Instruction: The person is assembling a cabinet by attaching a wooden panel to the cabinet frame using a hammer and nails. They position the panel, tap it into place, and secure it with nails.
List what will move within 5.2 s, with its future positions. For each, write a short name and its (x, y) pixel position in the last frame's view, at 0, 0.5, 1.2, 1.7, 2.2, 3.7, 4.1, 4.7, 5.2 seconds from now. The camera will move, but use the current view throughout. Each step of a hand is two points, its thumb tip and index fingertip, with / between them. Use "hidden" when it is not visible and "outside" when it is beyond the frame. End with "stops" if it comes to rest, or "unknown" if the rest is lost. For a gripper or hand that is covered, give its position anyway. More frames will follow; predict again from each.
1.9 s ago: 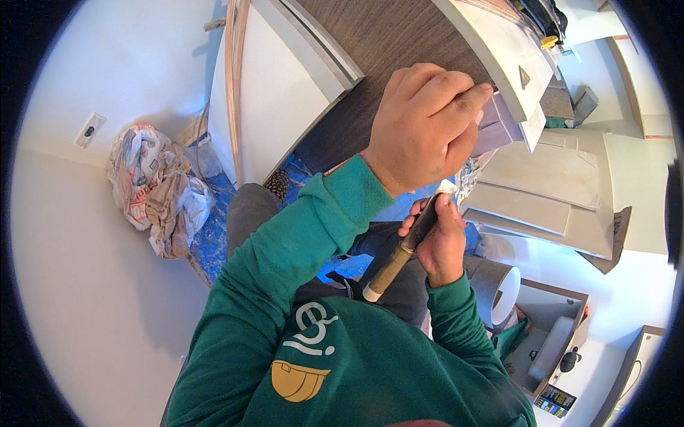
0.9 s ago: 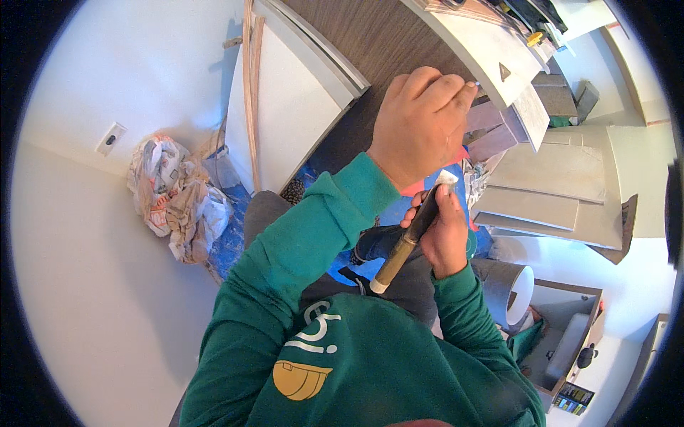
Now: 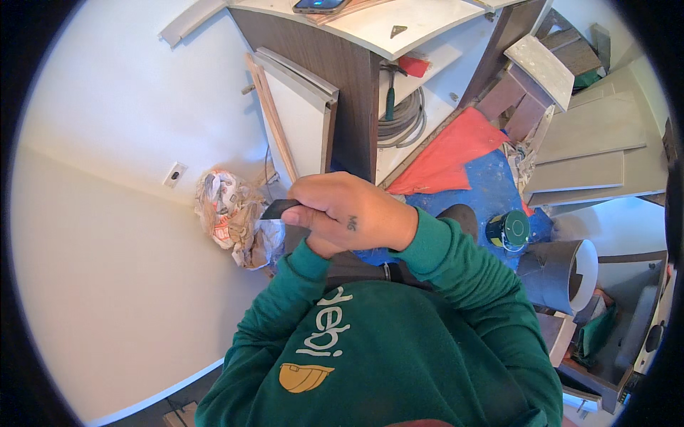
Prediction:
flat-bladed scraper with wooden handle: (286, 209) (279, 169) (283, 114) (283, 110) (272, 125) (331, 182) (333, 182) (371, 205) (407, 238)
left hand: (370, 214)/(367, 189) (332, 136)/(324, 120) (327, 74)/(318, 66) (336, 69)/(324, 61) (329, 97)/(323, 90) (351, 176)/(352, 180) (351, 179)/(351, 183) (387, 218)/(377, 226) (414, 247)/(408, 241)
right hand: (290, 223)/(303, 210) (445, 175)/(443, 164) (451, 221)/(456, 219) (449, 221)/(455, 219) (452, 220)/(456, 219) (394, 57)/(390, 71) (387, 57)/(385, 68) (435, 221)/(433, 227) (415, 246)/(415, 239)

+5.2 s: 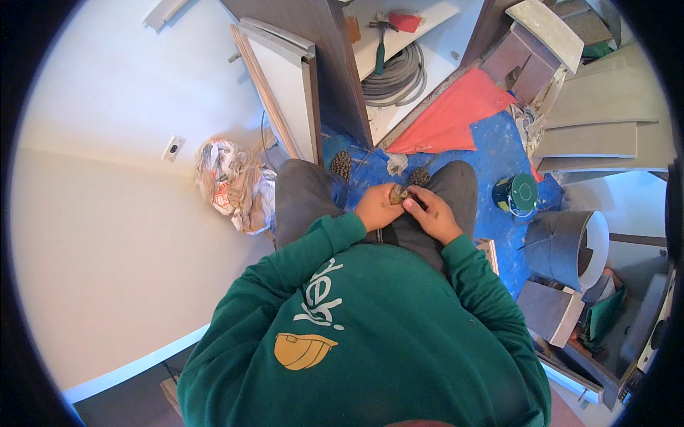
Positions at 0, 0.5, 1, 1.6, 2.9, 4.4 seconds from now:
flat-bladed scraper with wooden handle: (399, 193) (434, 187) (454, 187) (442, 117) (373, 27) (369, 38)
left hand: (407, 203)/(401, 197) (420, 218)/(426, 189) (416, 207)/(415, 192) (432, 173)/(429, 178) (362, 37)/(394, 31) (356, 45)/(392, 39)
right hand: (406, 201)/(408, 195) (419, 192)/(417, 199) (448, 182)/(442, 184) (469, 146)/(468, 120) outside (378, 18)/(350, 12)

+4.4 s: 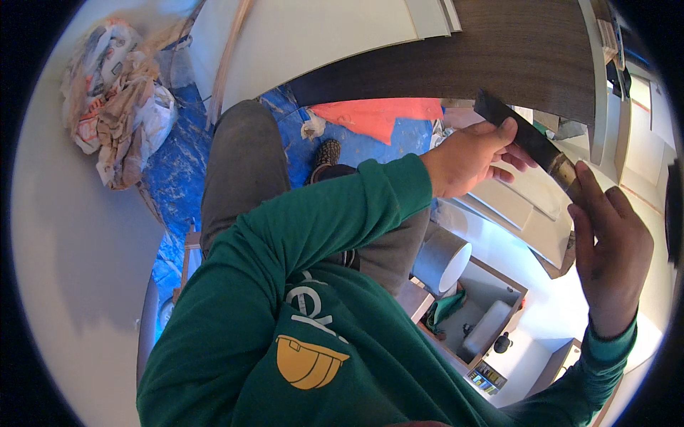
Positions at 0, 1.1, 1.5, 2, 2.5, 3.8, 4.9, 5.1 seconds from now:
flat-bladed scraper with wooden handle: (544, 153) (541, 151) (538, 154) (546, 167) (534, 161) (524, 156) (528, 141) (528, 142)
left hand: (515, 116)/(534, 148) (508, 116)/(527, 144) (498, 114)/(517, 141) (538, 213)/(562, 185) (540, 202)/(551, 176) (488, 102)/(503, 118) (490, 96)/(507, 115) (491, 96)/(506, 115)
right hand: (584, 212)/(584, 165) (582, 209)/(581, 163) (570, 210)/(574, 169) (568, 206)/(576, 181) (564, 213)/(568, 193) (552, 209)/(562, 193) (566, 192)/(573, 181) (564, 194)/(571, 181)

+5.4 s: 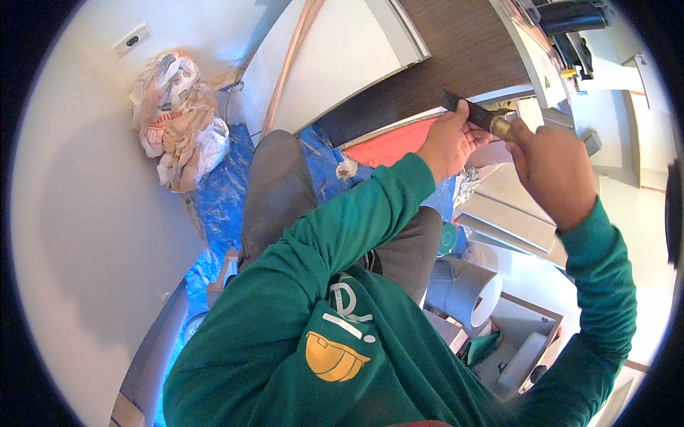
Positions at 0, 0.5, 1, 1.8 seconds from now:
flat-bladed scraper with wooden handle: (488, 122) (487, 122) (483, 120) (478, 197)
left hand: (459, 96)/(476, 108) (457, 103)/(486, 128) (478, 99)/(498, 120) (419, 188)/(410, 207)
right hand: (520, 141)/(522, 127) (522, 141)/(522, 130) (518, 138)/(522, 130) (501, 219)/(501, 209)

